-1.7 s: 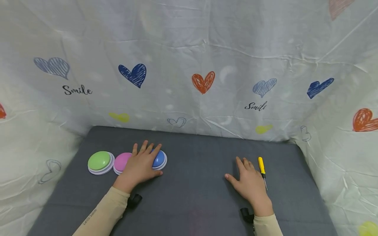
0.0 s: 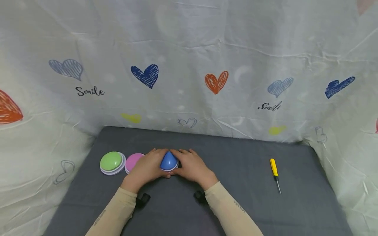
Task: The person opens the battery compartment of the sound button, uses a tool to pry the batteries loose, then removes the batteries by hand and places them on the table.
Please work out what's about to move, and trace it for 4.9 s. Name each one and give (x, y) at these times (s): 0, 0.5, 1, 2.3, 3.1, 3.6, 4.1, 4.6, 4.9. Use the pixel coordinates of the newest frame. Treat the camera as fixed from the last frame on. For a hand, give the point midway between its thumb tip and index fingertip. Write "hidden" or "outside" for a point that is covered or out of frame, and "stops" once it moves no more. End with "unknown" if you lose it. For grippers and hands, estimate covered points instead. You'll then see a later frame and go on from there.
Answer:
blue sound button with white base: (169, 162) (179, 169) (193, 178) (203, 186) (203, 184) (203, 183) stops
left hand: (160, 161) (171, 169) (186, 178) (191, 184) (193, 180) (191, 177) (190, 173) (190, 175) (191, 178)
right hand: (160, 160) (169, 166) (184, 175) unknown

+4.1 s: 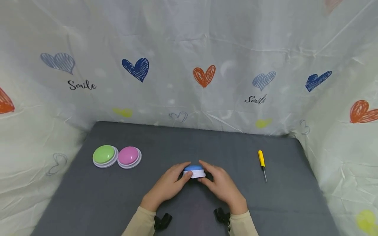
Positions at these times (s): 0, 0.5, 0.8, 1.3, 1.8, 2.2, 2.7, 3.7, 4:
left hand: (181, 165) (181, 167) (182, 170) (181, 171) (180, 171) (180, 172) (179, 169) (185, 172) (184, 171)

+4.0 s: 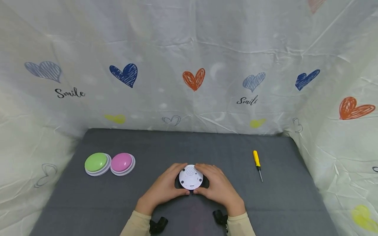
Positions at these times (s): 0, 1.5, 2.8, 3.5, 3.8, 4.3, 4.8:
right hand: (183, 176) (181, 179) (178, 183) (182, 182) (182, 181) (178, 179) (178, 177)

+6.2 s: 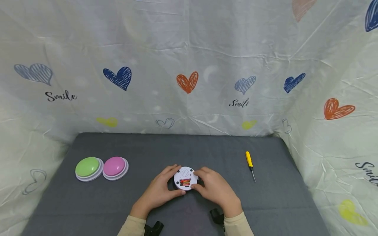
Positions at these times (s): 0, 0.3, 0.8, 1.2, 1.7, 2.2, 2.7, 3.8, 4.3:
small white battery cover: (194, 179) (194, 180) (198, 177) (219, 166) (254, 156) (279, 146) (274, 141) (270, 145) (270, 144)
right hand: (182, 178) (181, 179) (184, 175) (204, 166) (238, 157) (263, 146) (259, 140) (256, 143) (256, 144)

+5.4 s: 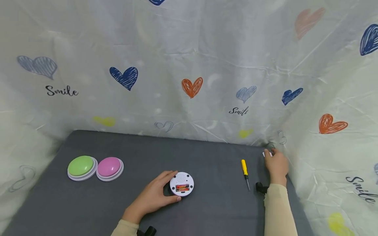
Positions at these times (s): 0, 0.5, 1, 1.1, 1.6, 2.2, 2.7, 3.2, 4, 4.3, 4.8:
yellow-handled screwdriver: (246, 174) (246, 174) (244, 168) (244, 168) (244, 167) (239, 157) (223, 157) (207, 168) (201, 174) (199, 175) (197, 178)
right hand: (254, 148) (235, 154) (231, 164) (231, 165) (231, 164) (225, 153) (209, 155) (195, 164) (188, 170) (186, 172) (183, 175)

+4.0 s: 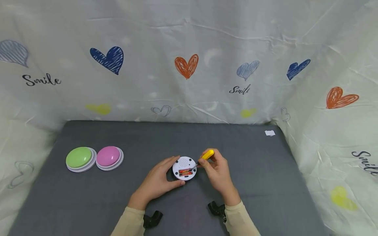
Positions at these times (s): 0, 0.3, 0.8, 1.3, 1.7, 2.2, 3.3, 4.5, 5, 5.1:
yellow-handled screwdriver: (202, 160) (200, 162) (197, 165) (203, 163) (206, 161) (208, 159) stops
right hand: (189, 157) (186, 159) (183, 163) (189, 159) (195, 157) (199, 154) stops

